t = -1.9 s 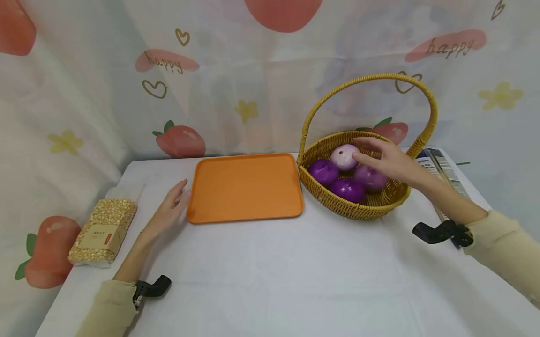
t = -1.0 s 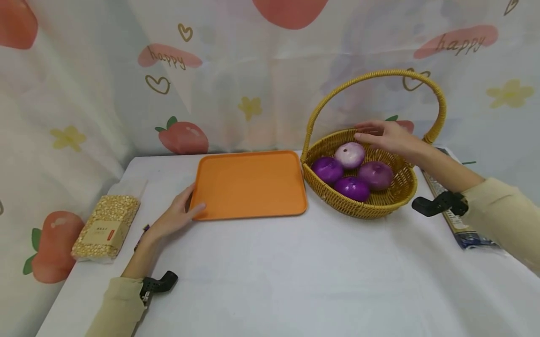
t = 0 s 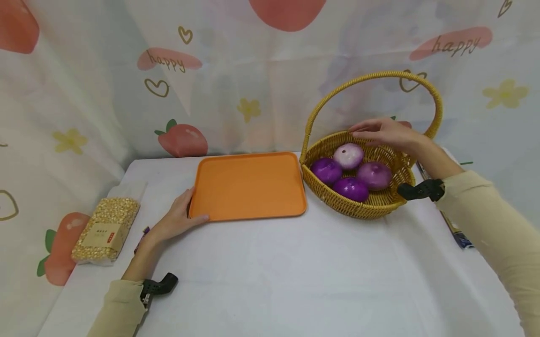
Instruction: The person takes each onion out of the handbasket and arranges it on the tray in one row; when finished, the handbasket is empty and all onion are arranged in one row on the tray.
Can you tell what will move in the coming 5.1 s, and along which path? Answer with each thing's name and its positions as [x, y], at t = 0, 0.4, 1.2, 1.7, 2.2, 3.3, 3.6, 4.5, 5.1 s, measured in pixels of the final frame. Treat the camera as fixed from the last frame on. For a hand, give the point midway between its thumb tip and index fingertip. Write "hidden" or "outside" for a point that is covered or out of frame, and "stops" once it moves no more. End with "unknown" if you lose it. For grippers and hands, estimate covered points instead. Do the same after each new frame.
right hand: [361, 132] [357, 136] [354, 139] [353, 144] [351, 146] [348, 150] [348, 151] [350, 147] [351, 140]

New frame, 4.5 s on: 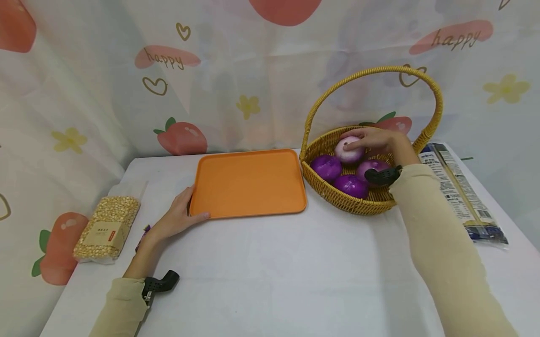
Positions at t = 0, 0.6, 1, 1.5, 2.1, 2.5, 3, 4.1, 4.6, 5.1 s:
pale purple-white onion: [349, 150] [349, 142] [343, 139] [338, 139] [339, 142] [340, 142] [342, 148] [321, 161] [299, 169] [278, 168]
right hand: [350, 144] [351, 137] [348, 130] [342, 129] [342, 134] [343, 133] [345, 138] [325, 151] [302, 159] [281, 157]

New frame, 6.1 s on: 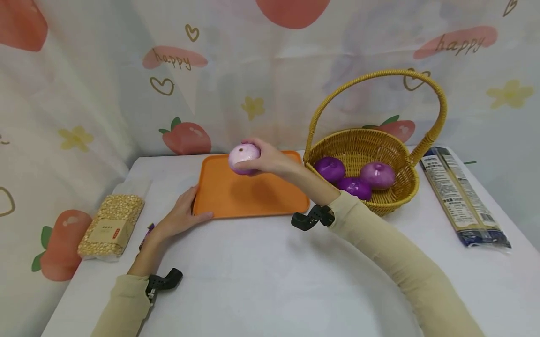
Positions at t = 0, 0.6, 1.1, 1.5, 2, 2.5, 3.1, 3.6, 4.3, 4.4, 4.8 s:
pale purple-white onion: [245, 158] [237, 153] [228, 151] [222, 153] [220, 157] stops
right hand: [249, 155] [244, 150] [235, 147] [230, 150] [227, 154] [227, 155] [228, 141] [242, 134] [285, 160] [292, 162] [317, 167]

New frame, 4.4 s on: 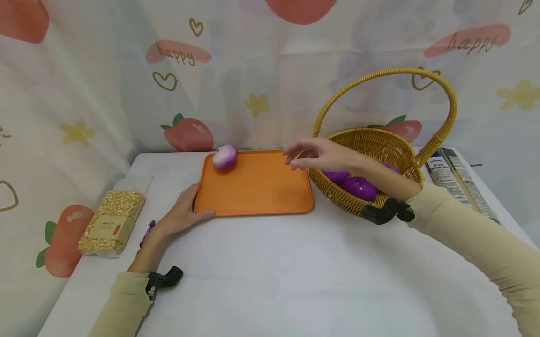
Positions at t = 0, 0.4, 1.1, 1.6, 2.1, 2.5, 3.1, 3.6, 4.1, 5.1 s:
right hand: [297, 161] [322, 167] [348, 164] [342, 158] [343, 143] [343, 138] [344, 139] [339, 155] [336, 163] [333, 160]

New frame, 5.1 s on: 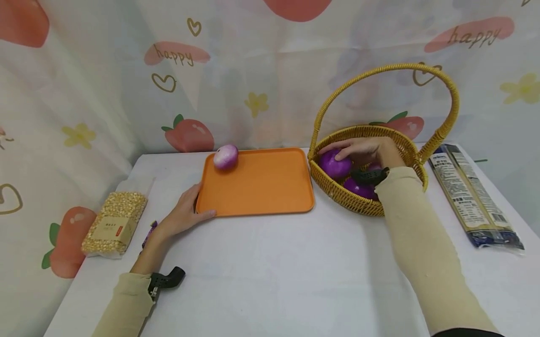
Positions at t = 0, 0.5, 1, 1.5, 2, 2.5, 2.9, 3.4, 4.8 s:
dark purple onion: [335, 163] [336, 152] [342, 144] [345, 147] [333, 155] [313, 165] [296, 161] [280, 153] [265, 150]
right hand: [334, 158] [335, 150] [344, 139] [345, 143] [331, 150] [314, 158] [296, 155] [281, 147] [267, 146]

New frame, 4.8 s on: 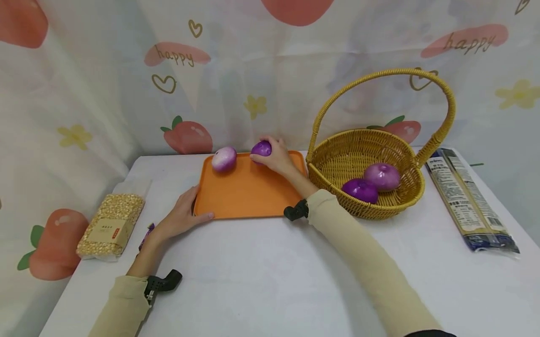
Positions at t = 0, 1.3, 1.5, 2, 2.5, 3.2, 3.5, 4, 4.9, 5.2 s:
right hand: [265, 148] [268, 137] [268, 143] [299, 163] [350, 168] [365, 177] [367, 180] [368, 183] [358, 184] [351, 182]

